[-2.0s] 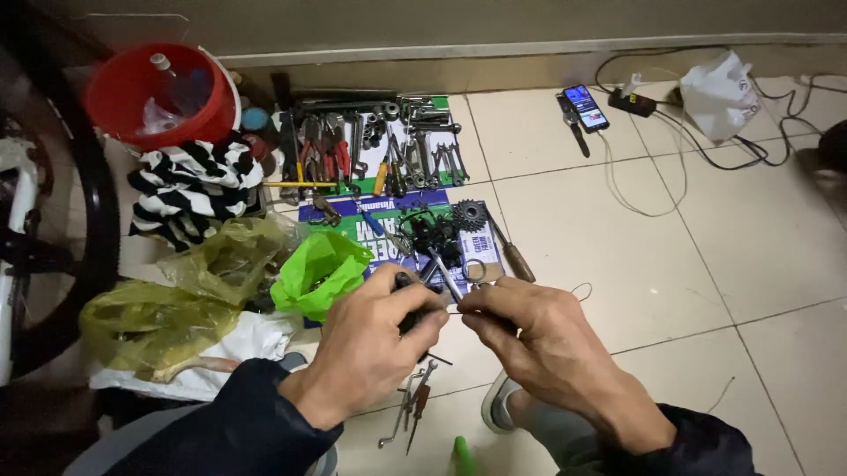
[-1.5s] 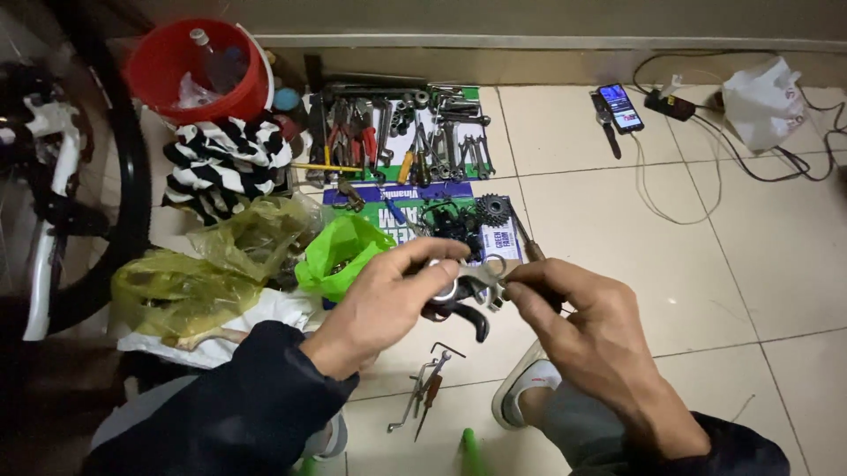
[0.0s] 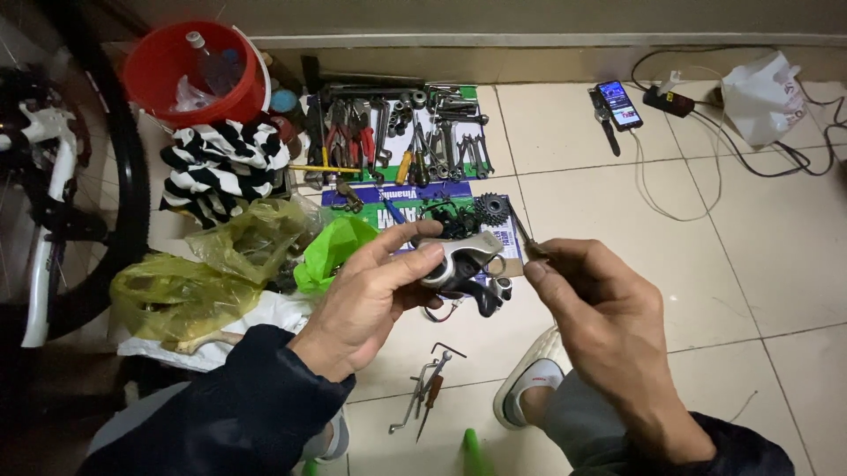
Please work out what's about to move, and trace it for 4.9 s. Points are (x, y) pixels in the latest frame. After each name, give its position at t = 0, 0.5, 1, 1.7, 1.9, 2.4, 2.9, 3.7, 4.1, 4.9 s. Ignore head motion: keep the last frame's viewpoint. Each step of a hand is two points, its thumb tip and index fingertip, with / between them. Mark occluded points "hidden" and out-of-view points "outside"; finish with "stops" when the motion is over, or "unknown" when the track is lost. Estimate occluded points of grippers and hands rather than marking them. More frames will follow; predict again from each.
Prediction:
silver and black bicycle gear shifter: (463, 264) (473, 288) (467, 278) (465, 268) (463, 268) (465, 271) (435, 240) (440, 243) (444, 246) (450, 247)
thin steel shift cable: (524, 262) hidden hidden hidden hidden hidden (527, 255) (499, 271) stops
left hand: (430, 252)/(444, 230) (448, 272)/(463, 236) (426, 241)/(460, 239) (422, 238)/(463, 243) (420, 235)/(462, 245) (425, 250)/(458, 245) (402, 233)/(419, 238) (413, 241)/(432, 244) (421, 249)/(431, 251) (440, 277)/(439, 235)
right hand: (533, 277)/(531, 252) (520, 282)/(503, 273) (518, 271)/(506, 289) (517, 275)/(504, 299) (514, 280)/(500, 295) (520, 276)/(502, 284) (547, 263)/(529, 269) (509, 287)/(498, 278) (509, 286)/(501, 279) (513, 284)/(504, 283)

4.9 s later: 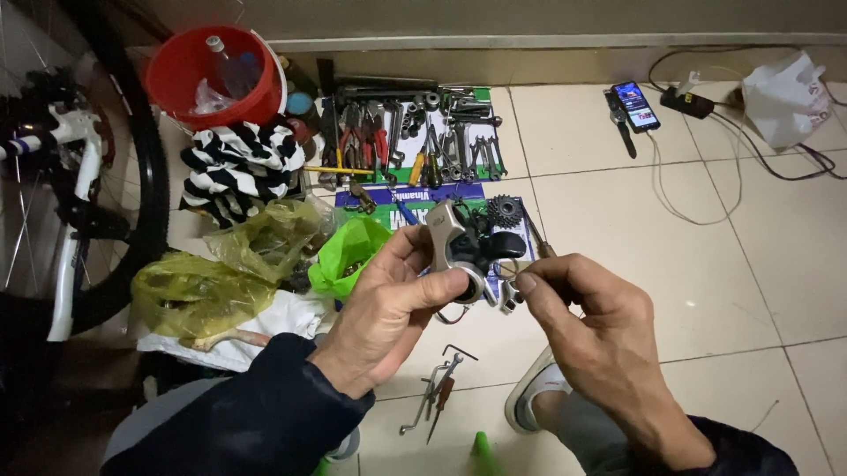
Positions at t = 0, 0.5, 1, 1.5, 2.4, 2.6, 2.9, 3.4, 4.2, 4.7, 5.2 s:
silver and black bicycle gear shifter: (463, 251) (467, 255) (467, 258) (471, 258) (475, 271) (470, 267) (465, 276) (465, 276) (466, 278) (470, 279) (450, 285)
thin steel shift cable: (516, 275) (522, 288) (519, 292) (527, 289) (539, 271) (542, 275) (528, 295) (502, 302) (498, 306) (497, 312) (473, 328)
left hand: (453, 281)/(452, 239) (454, 291)/(451, 235) (451, 292)/(451, 240) (456, 291)/(450, 244) (456, 283)/(453, 235) (434, 262)/(446, 237) (432, 259)/(447, 244) (422, 242)/(441, 264) (417, 237)/(443, 264) (430, 260)/(450, 261) (417, 246)/(453, 245)
right hand: (526, 289)/(518, 288) (529, 297)/(513, 292) (527, 306)/(517, 307) (534, 301)/(523, 303) (556, 283)/(545, 287) (553, 293)/(549, 285) (538, 309)/(538, 300) (513, 308)/(518, 309) (510, 313)/(509, 316) (508, 313)/(508, 318) (484, 357)/(470, 324)

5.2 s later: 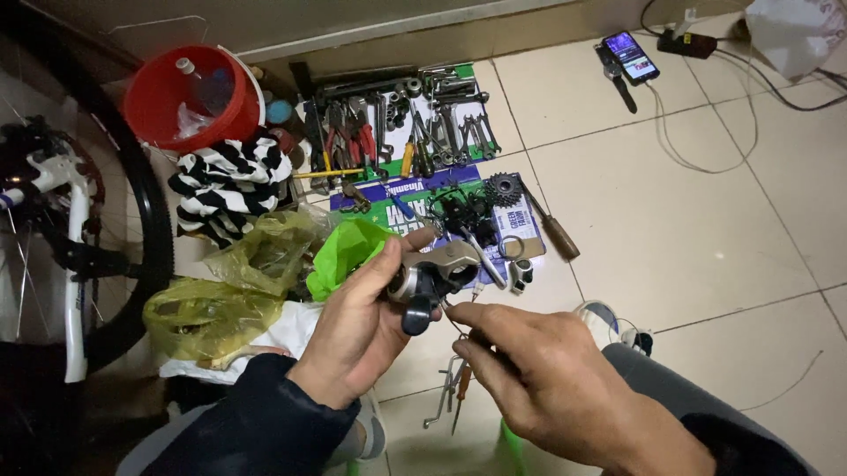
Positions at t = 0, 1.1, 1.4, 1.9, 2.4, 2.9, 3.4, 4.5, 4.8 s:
silver and black bicycle gear shifter: (433, 278) (428, 268) (435, 271) (453, 280) (448, 277) (451, 276) (438, 268) stops
thin steel shift cable: (454, 324) (467, 308) (467, 308) (474, 307) (472, 303) stops
left hand: (390, 243)/(433, 234) (390, 244)/(411, 253) (393, 245)/(416, 256) (416, 265)/(420, 233) (416, 274)/(420, 229) (411, 268)/(417, 227) (390, 243)/(413, 251) (404, 260)/(414, 222) (413, 268)/(413, 225)
right hand: (469, 353)/(450, 320) (481, 332)/(474, 304) (473, 329)/(464, 303) (482, 322)/(472, 317) (481, 315)/(471, 319) (483, 308)/(482, 306) (476, 315)/(463, 293) (473, 320)/(458, 299) (474, 313)/(461, 309)

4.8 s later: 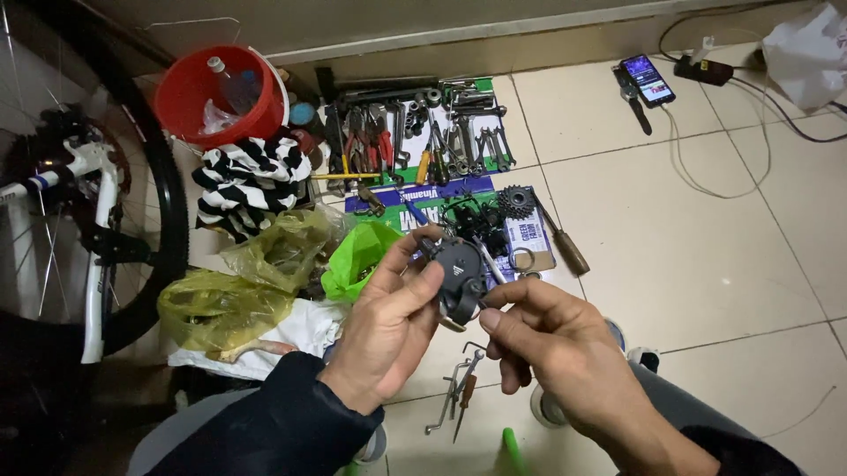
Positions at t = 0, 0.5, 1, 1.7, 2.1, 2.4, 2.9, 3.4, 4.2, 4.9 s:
silver and black bicycle gear shifter: (459, 275) (466, 279) (468, 281) (469, 278) (468, 271) (469, 270) (469, 273) (482, 307) (479, 347) (452, 286)
thin steel shift cable: (486, 305) hidden hidden hidden hidden hidden (513, 296) (518, 260) (605, 169) (482, 290)
left hand: (435, 272)/(436, 230) (445, 286)/(441, 245) (443, 283)/(442, 246) (446, 283)/(444, 245) (442, 273)/(436, 241) (446, 274)/(439, 240) (449, 270)/(442, 228) (470, 288)/(477, 252) (490, 303)/(513, 297) (419, 235)/(459, 248)
right hand: (492, 320)/(478, 315) (498, 310)/(486, 307) (493, 317)/(480, 306) (504, 312)/(499, 305) (506, 324)/(498, 303) (509, 313)/(500, 304) (520, 315)/(515, 319) (533, 275)/(519, 266) (598, 184)/(578, 183) (492, 306)/(478, 295)

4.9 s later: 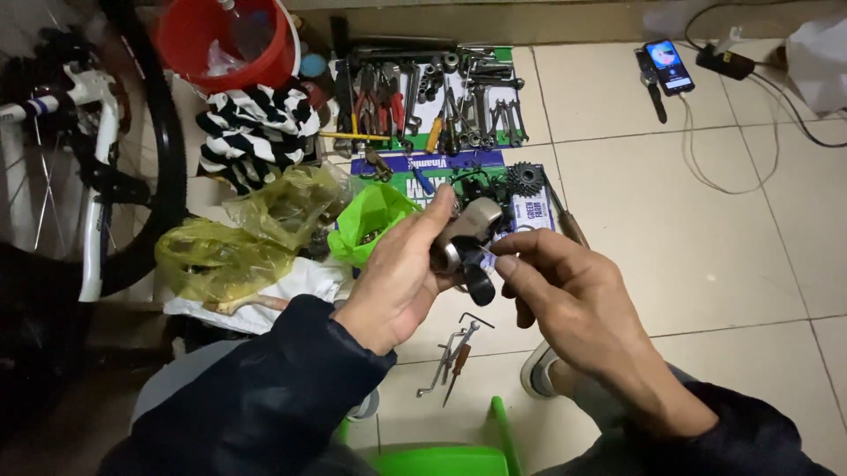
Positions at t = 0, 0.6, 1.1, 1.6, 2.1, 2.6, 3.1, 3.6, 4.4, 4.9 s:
silver and black bicycle gear shifter: (466, 247) (465, 211) (463, 205) (461, 198) (424, 184) (432, 187) (436, 197) (438, 202) (444, 207) (462, 260)
thin steel shift cable: (495, 254) (535, 274) (545, 244) (541, 241) (593, 209) (571, 213) (557, 210) (523, 225) (527, 223) (530, 220)
left hand: (438, 192)/(474, 211) (431, 182)/(442, 186) (431, 184)/(439, 184) (430, 181)/(433, 179) (392, 162)/(419, 153) (402, 169)/(434, 180) (415, 178)/(443, 187) (422, 194)/(444, 179) (429, 189)/(447, 182) (468, 229)/(497, 218)
right hand: (505, 269)/(490, 258) (548, 287)/(528, 287) (574, 270)/(551, 261) (568, 267)/(544, 247) (615, 239)/(598, 225) (588, 244)/(571, 210) (583, 246)/(564, 218) (556, 265)/(527, 229) (537, 248)/(526, 221) (543, 245)/(531, 222)

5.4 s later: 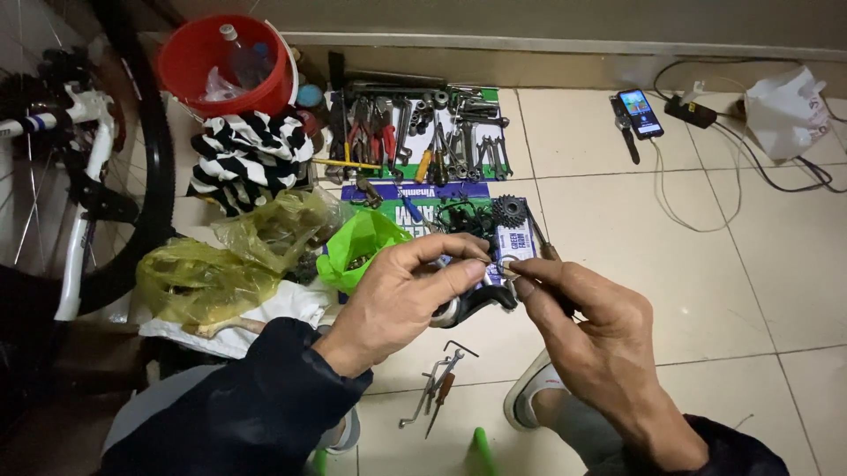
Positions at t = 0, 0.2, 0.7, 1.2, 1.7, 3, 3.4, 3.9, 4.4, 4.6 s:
silver and black bicycle gear shifter: (466, 301) (466, 302) (473, 299) (464, 315) (457, 313) (443, 276) (445, 269) (451, 267) stops
thin steel shift cable: (500, 266) (498, 264) (494, 277) (496, 279) (489, 283) (521, 273) (503, 279) (501, 279) stops
left hand: (476, 272)/(488, 266) (474, 271)/(487, 266) (473, 288)/(486, 270) (473, 297)/(486, 290) (470, 282)/(475, 292) (438, 238)/(452, 266) (438, 237)/(455, 247) (442, 243)/(453, 239) (444, 251)/(449, 223) (446, 252)/(448, 222)
right hand: (523, 295)/(512, 269) (524, 301)/(510, 266) (522, 297)/(501, 285) (529, 291)/(504, 275) (516, 317)/(496, 289) (537, 292)/(521, 275) (520, 302)/(508, 277) (519, 298)/(509, 275) (514, 303)/(506, 284) (512, 305)/(502, 284)

